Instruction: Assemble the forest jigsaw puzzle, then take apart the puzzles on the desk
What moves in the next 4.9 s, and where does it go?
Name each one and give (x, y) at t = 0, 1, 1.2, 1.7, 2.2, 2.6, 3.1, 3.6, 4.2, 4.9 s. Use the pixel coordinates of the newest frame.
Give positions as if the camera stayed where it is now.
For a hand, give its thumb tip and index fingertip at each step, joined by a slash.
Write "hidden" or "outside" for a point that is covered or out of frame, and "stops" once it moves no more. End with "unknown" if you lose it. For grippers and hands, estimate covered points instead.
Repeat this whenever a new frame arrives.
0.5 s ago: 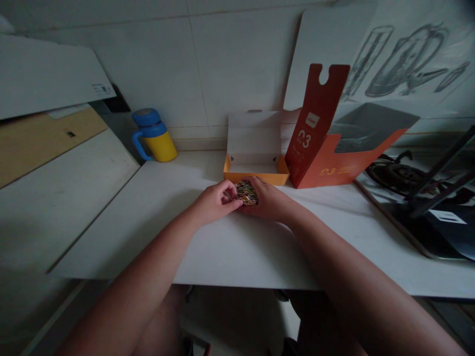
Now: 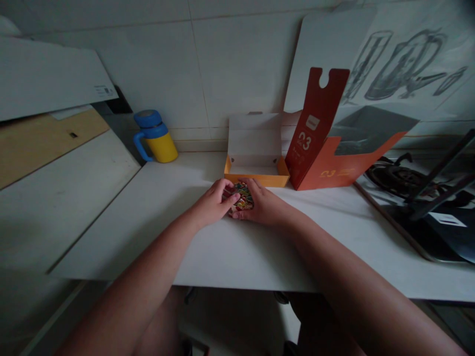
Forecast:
small orange cardboard box: (256, 165) (256, 165) (256, 165) (256, 165) (252, 163) (249, 170) (243, 167) (235, 163) (236, 159) (236, 159)
bunch of colourful jigsaw pieces: (241, 197) (238, 200) (239, 199) (263, 175) (269, 170) (265, 172) (257, 178) (247, 188) (242, 192) (241, 195)
left hand: (239, 194)/(234, 190) (233, 180)/(242, 181) (235, 181)/(241, 183) (230, 184)/(229, 177) (232, 191)/(236, 171) (227, 194)/(232, 196) (225, 192)/(228, 190) (216, 187)/(218, 175) (230, 186)/(237, 173) (237, 190)/(238, 179)
right hand: (233, 218)/(235, 182) (232, 221)/(232, 177) (227, 219)/(227, 179) (247, 181)/(259, 166) (256, 173)/(269, 158) (251, 179)/(266, 160) (241, 192)/(251, 167) (234, 207)/(241, 177) (233, 215)/(237, 177) (232, 214)/(233, 181)

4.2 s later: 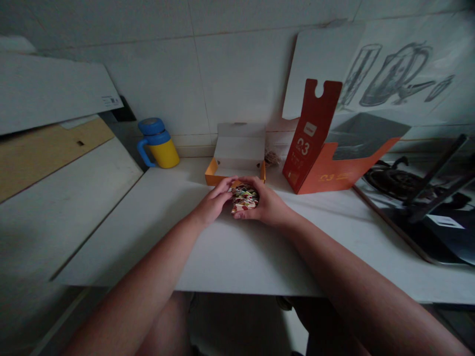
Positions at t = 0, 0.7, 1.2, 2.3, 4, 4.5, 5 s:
small orange cardboard box: (237, 165) (237, 165) (237, 165) (237, 165) (225, 162) (224, 155) (228, 153)
left hand: (233, 191)/(239, 178) (240, 194)/(240, 184) (245, 218)/(240, 189) (253, 223)/(248, 188) (209, 149)/(205, 151) (203, 143)/(204, 144) unknown
right hand: (236, 219)/(239, 182) (235, 219)/(235, 186) (242, 193)/(245, 186) (239, 197)/(237, 199) (242, 191)/(248, 184) (243, 192)/(248, 183) (246, 185)/(247, 187)

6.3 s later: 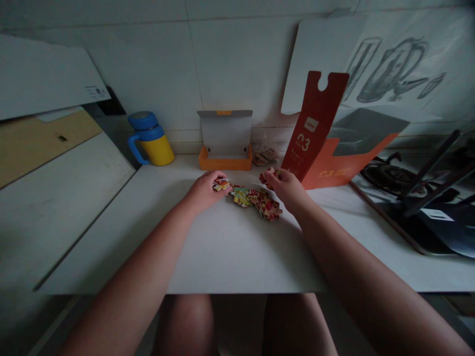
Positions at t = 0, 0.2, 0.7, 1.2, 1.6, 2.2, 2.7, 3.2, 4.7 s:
bunch of colourful jigsaw pieces: (251, 197) (256, 202) (251, 202) (248, 202) (245, 204) (241, 210) (241, 210) (244, 215) (246, 218)
left hand: (230, 189)/(227, 180) (234, 207)/(234, 196) (231, 195)/(234, 190) (214, 189)/(216, 181) (214, 187)/(221, 181) (226, 194)/(234, 191) (215, 188)/(219, 187) (233, 202)/(235, 198) (215, 227)/(213, 209)
right hand: (264, 172)/(263, 179) (267, 174)/(270, 174) (251, 194)/(250, 181) (259, 189)/(256, 182) (244, 214)/(240, 212) (243, 211)/(237, 208) (244, 211)/(240, 209) (244, 214)/(241, 216) (254, 195)/(254, 198)

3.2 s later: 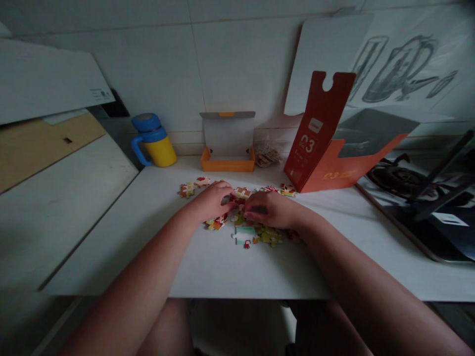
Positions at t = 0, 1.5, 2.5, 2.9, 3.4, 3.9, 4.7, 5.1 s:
brown and green jigsaw piece: hidden hidden (250, 184) (258, 182) (258, 180) stops
left hand: (235, 204)/(238, 199) (217, 229)/(215, 211) (237, 190)/(233, 187) (230, 182)/(223, 181) (239, 192)/(235, 185) (215, 201)/(210, 196) (223, 225)/(217, 213) (233, 210)/(233, 208)
right hand: (246, 217)/(244, 218) (257, 197)/(257, 199) (249, 189)/(253, 197) (262, 179)/(266, 177) (248, 191)/(249, 183) (259, 195)/(258, 194) (258, 195)/(259, 197) (253, 200)/(254, 200)

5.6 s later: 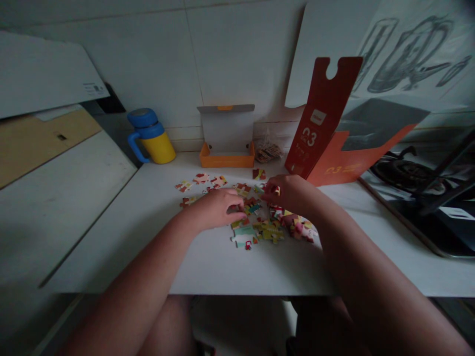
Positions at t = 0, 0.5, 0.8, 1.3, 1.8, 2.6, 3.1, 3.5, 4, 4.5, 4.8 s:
yellow-green jigsaw piece: hidden (271, 232) (269, 231) (182, 169) (174, 177) (158, 189) stops
red patterned jigsaw piece: hidden hidden hidden hidden hidden hidden hidden (240, 183) (229, 176) (178, 174) hidden
left hand: (246, 216)/(242, 214) (270, 248)/(269, 222) (266, 242)/(266, 222) (189, 172)/(178, 177) unknown
right hand: (265, 195)/(269, 194) (271, 209)/(275, 191) (276, 205)/(275, 191) (272, 192)/(272, 192) (263, 180)/(264, 181) (246, 189)/(244, 183) (246, 193)/(247, 193) (248, 185)/(252, 189) (248, 186)/(254, 193) (246, 190)/(253, 195) (246, 191)/(251, 196)

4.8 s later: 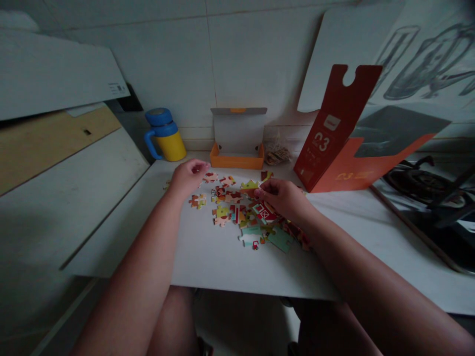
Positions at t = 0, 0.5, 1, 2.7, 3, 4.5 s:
yellow and orange jigsaw piece: hidden (215, 183) (175, 201) stops
left hand: (208, 168)/(208, 168) (217, 192)/(214, 189) (209, 178)/(199, 184) (164, 170)/(167, 174) unknown
right hand: (255, 191)/(260, 197) (252, 195)/(255, 199) (252, 194)/(256, 197) (253, 192)/(260, 200) (253, 192)/(259, 200) (258, 183)/(253, 178)

